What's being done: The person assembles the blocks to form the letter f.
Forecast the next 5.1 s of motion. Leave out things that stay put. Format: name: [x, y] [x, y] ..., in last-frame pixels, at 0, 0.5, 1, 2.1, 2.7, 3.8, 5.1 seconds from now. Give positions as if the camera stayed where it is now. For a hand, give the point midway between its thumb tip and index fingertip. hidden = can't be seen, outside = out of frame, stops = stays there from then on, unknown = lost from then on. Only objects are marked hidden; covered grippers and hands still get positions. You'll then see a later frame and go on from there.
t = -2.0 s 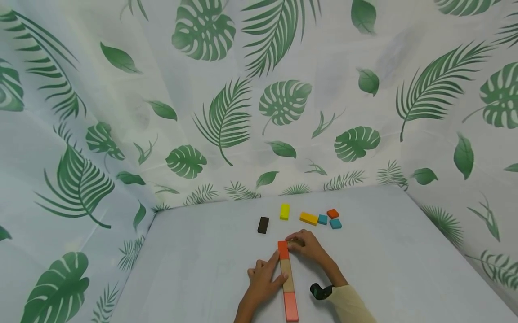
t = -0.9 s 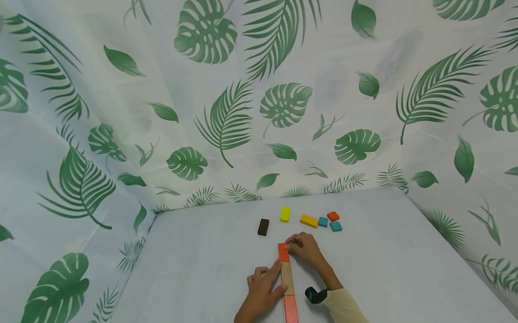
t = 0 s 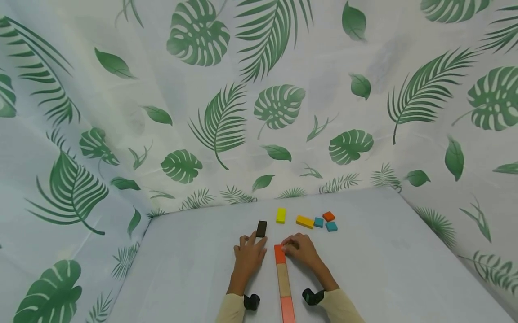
dark brown rectangular block: [261, 229] [261, 242] [265, 249] stops
left hand: [275, 242] [266, 249] [279, 248] [283, 248] [283, 248] [282, 247] [280, 244]

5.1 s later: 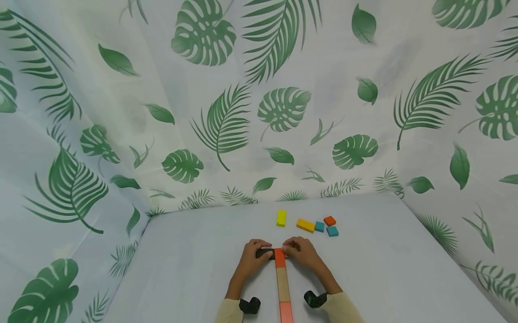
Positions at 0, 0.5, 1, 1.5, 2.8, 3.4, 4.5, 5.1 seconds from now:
bright yellow rectangular block: [282, 218] [282, 218] [280, 218] [280, 218] [278, 237] stops
left hand: [280, 248] [272, 245] [275, 258] [290, 277] [292, 278] unknown
right hand: [292, 245] [292, 219] [290, 217] [288, 218] [285, 234] stops

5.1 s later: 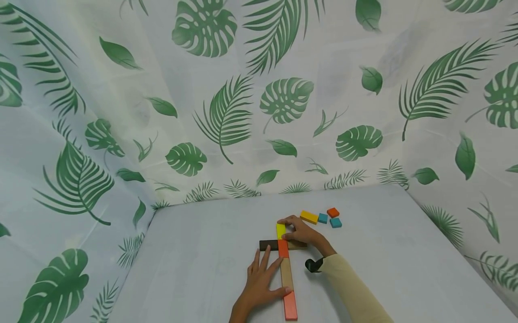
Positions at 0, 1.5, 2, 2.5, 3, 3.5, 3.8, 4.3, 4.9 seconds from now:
golden yellow rectangular block: [309, 217] [309, 217] [309, 217] [309, 217] [305, 219] [305, 220] [302, 221] [297, 218] [289, 215]
right hand: [288, 229] [288, 230] [288, 229] [290, 228] [305, 217] [313, 218] [310, 219] [307, 214] [300, 213]

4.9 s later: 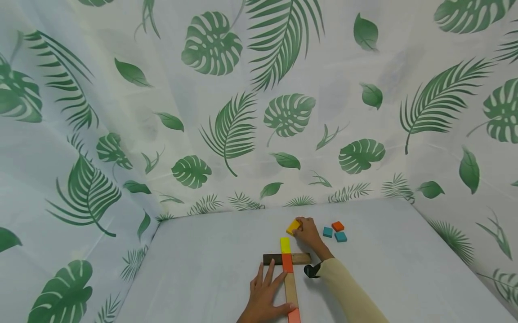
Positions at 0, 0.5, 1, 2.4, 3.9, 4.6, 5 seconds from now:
small teal square block: [328, 231] [328, 231] [328, 231] [328, 231] [320, 230] [306, 225] [301, 223]
right hand: [303, 225] [300, 226] [298, 226] [298, 227] [327, 228] [314, 227] [310, 224]

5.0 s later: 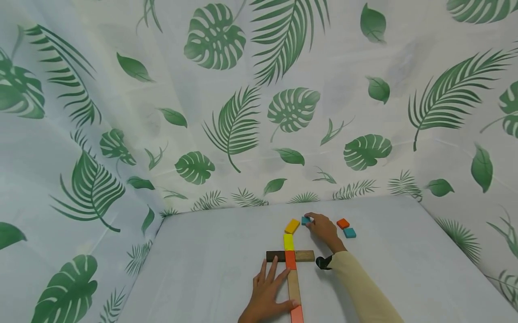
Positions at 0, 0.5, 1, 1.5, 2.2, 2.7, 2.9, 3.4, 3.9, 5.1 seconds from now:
small orange-red square block: [343, 223] [343, 223] [343, 223] [343, 223] [343, 223] [331, 221] [320, 222] [323, 222] [317, 220] [313, 218]
right hand: [314, 221] [313, 220] [312, 219] [312, 219] [323, 212] [340, 222] [327, 222] [329, 222] [326, 220] [323, 219]

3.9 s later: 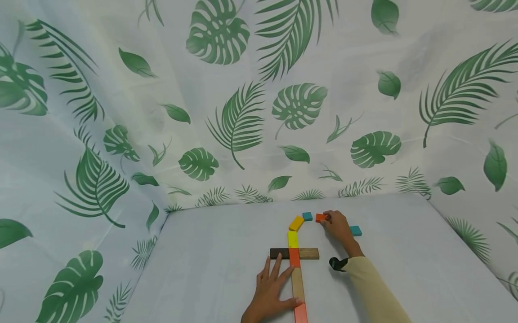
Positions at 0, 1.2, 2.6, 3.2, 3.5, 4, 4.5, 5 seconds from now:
small teal square block: [356, 231] [356, 231] hidden [339, 225] [333, 223] [328, 221] stops
right hand: [331, 218] [328, 217] [345, 217] [348, 226] [342, 224] [338, 223] stops

